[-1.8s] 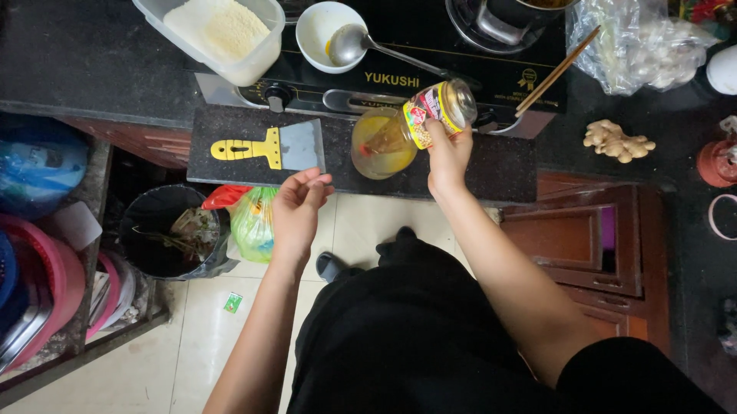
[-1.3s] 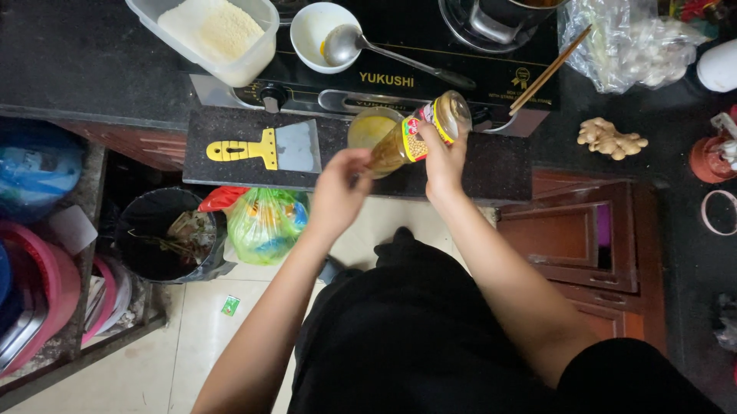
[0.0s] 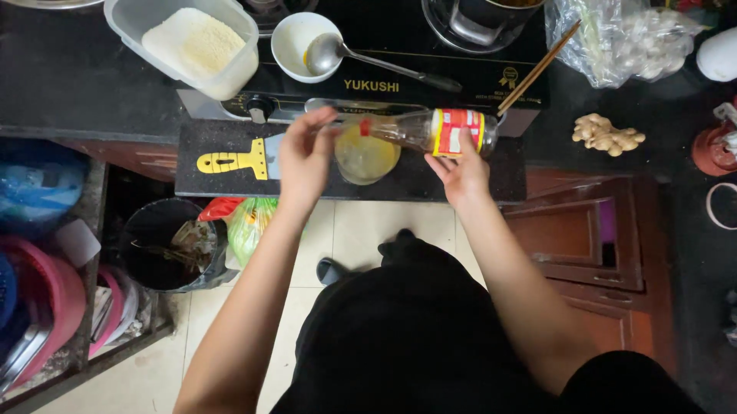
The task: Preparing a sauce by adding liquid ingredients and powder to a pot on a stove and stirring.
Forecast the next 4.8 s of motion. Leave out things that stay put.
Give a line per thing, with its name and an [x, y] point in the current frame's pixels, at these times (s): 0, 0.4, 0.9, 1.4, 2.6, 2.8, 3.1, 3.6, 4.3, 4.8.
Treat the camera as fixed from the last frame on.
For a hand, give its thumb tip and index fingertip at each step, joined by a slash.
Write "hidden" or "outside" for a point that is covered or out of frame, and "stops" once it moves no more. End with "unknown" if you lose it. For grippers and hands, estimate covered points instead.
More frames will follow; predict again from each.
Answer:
sauce bottle with red and yellow label: [435, 131] [435, 143] [504, 97] outside outside outside outside outside outside [468, 4]
left hand: [328, 132]/[330, 112] [279, 174]/[279, 160] [294, 174]/[295, 163] [354, 155]/[358, 144] [393, 136]/[397, 126] [391, 137]/[395, 125] [388, 138]/[391, 127] [384, 139]/[387, 128] [380, 142]/[383, 130] [333, 171]/[335, 156]
right hand: [466, 130]/[452, 130] [469, 145]/[455, 141] [553, 101]/[528, 93] outside outside outside outside outside outside [528, 11]/[498, 8]

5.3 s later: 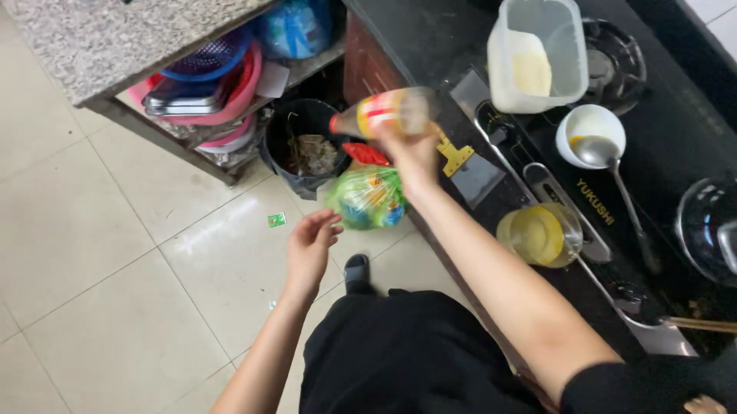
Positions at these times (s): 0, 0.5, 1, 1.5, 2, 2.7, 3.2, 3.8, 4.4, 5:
sauce bottle with red and yellow label: [386, 115] [307, 147] [307, 147] [307, 147] [307, 147] [307, 147] [307, 147] [307, 147] hidden hidden
clear plastic cup: [538, 235] [538, 235] [538, 235] [538, 235] [538, 235] [528, 243] [526, 259] [549, 290] outside outside
metal ladle with black handle: [623, 198] [623, 198] [623, 198] [623, 198] [607, 200] [681, 242] [725, 311] outside outside outside
left hand: [329, 225]/[332, 213] [372, 209]/[379, 200] [483, 242]/[485, 230] [470, 232]/[462, 219] [516, 159]/[511, 150] [489, 246]/[479, 228] [481, 266]/[483, 247] [487, 290]/[492, 274] [719, 228]/[680, 214] outside
right hand: [378, 127]/[390, 114] [419, 267]/[425, 253] [550, 317]/[549, 304] [607, 296]/[603, 284] [617, 241]/[599, 235] [681, 294]/[661, 268] outside/[704, 320] outside outside outside

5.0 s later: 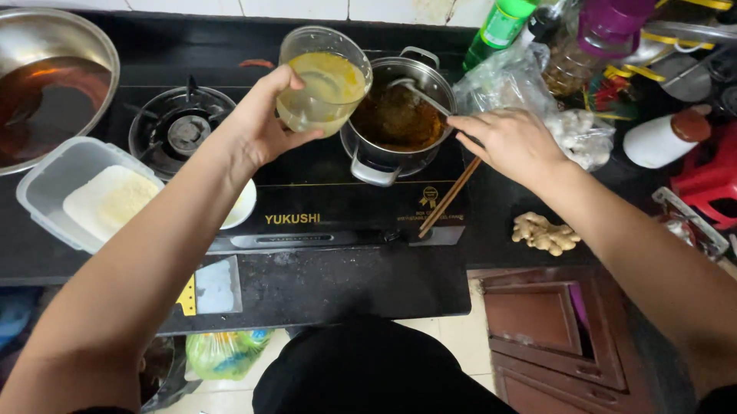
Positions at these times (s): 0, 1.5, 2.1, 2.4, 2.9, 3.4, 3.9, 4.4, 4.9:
clear plastic cup: [322, 83] [335, 50] [332, 37] [333, 33] [335, 30] [332, 28] [334, 32] [355, 22] [376, 46]
metal ladle with black handle: [435, 106] [408, 124] [403, 107] [409, 117] [418, 101] [380, 124] [412, 153] [413, 110] [430, 121]
left hand: [299, 84]/[308, 74] [327, 47]/[321, 50] [330, 37]/[320, 34] [333, 36]/[307, 25] [340, 35]/[300, 17] [340, 39]/outside [351, 50]/outside [364, 76]/outside [366, 104]/outside
right hand: [463, 137]/[451, 123] [433, 150]/[440, 149] [411, 140]/[417, 133] [425, 147]/[431, 144] [422, 148]/[424, 132] [386, 175]/[385, 156] [455, 223]/[438, 201] [443, 174]/[434, 146] [447, 173]/[449, 152]

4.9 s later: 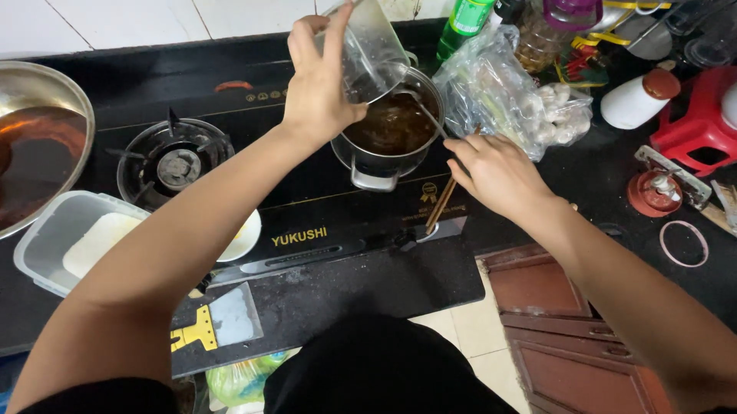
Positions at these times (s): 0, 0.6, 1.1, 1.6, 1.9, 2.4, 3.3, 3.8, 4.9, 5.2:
clear plastic cup: [366, 52] [283, 66] outside outside [95, 262] [365, 329] outside outside outside hidden
metal ladle with black handle: [432, 118] [429, 137] [414, 100] [442, 110] [415, 130] [396, 122] hidden hidden hidden hidden
left hand: [358, 110]/[344, 3] [290, 63]/[259, 66] [60, 168]/[99, 154] [36, 265]/[79, 251] [143, 256]/[178, 245] [297, 300]/[309, 289] outside outside outside [578, 353]/[575, 338]
right hand: [451, 165]/[449, 143] [447, 123]/[440, 132] [384, 123]/[394, 116] [410, 116]/[422, 113] [414, 140]/[413, 135] [421, 216]/[419, 184] outside outside outside outside

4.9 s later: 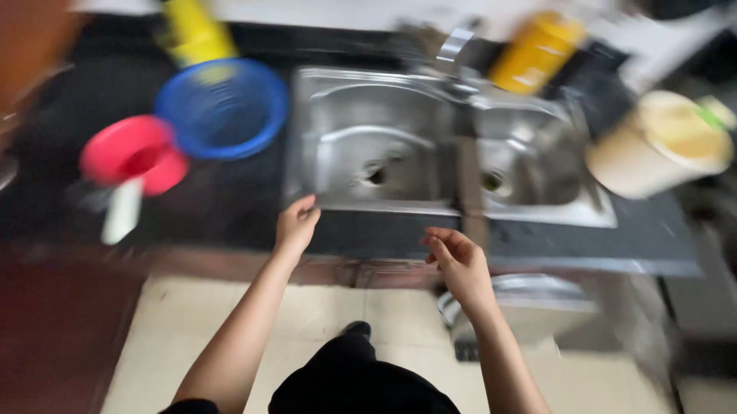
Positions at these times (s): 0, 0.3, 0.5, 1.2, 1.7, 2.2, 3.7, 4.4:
left hand: [317, 208]/[312, 197] [151, 381]/[149, 369] outside outside outside outside unknown
right hand: [434, 240]/[427, 232] [292, 297]/[284, 292] outside outside outside outside outside outside

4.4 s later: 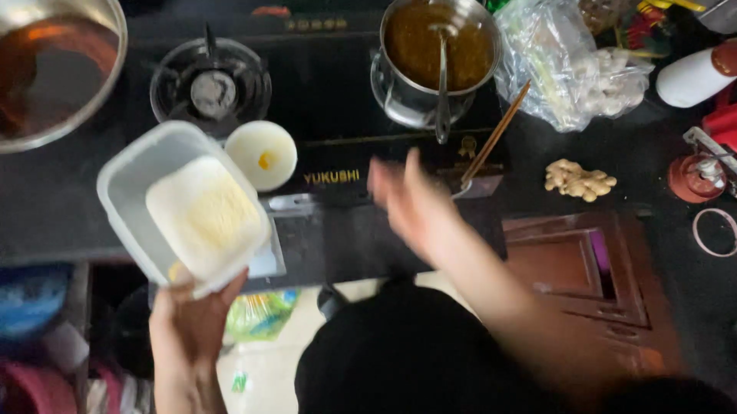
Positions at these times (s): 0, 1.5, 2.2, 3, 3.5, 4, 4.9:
metal ladle with black handle: [443, 78] [443, 78] [443, 78] [443, 78] [467, 64] [516, 65] [483, 66]
plastic container of powder: [187, 209] [427, 413] outside [337, 347] [342, 197] [354, 44] outside
left hand: [192, 279]/[198, 232] outside outside outside/[320, 356] [328, 257]/[320, 230] [351, 103]/[331, 92] [398, 32]/outside
right hand: [416, 159]/[381, 168] [661, 384]/[621, 351] [570, 393]/[552, 379] [490, 261]/[491, 230] [454, 114]/[463, 97] [532, 79]/[551, 58] [501, 87]/[502, 76]

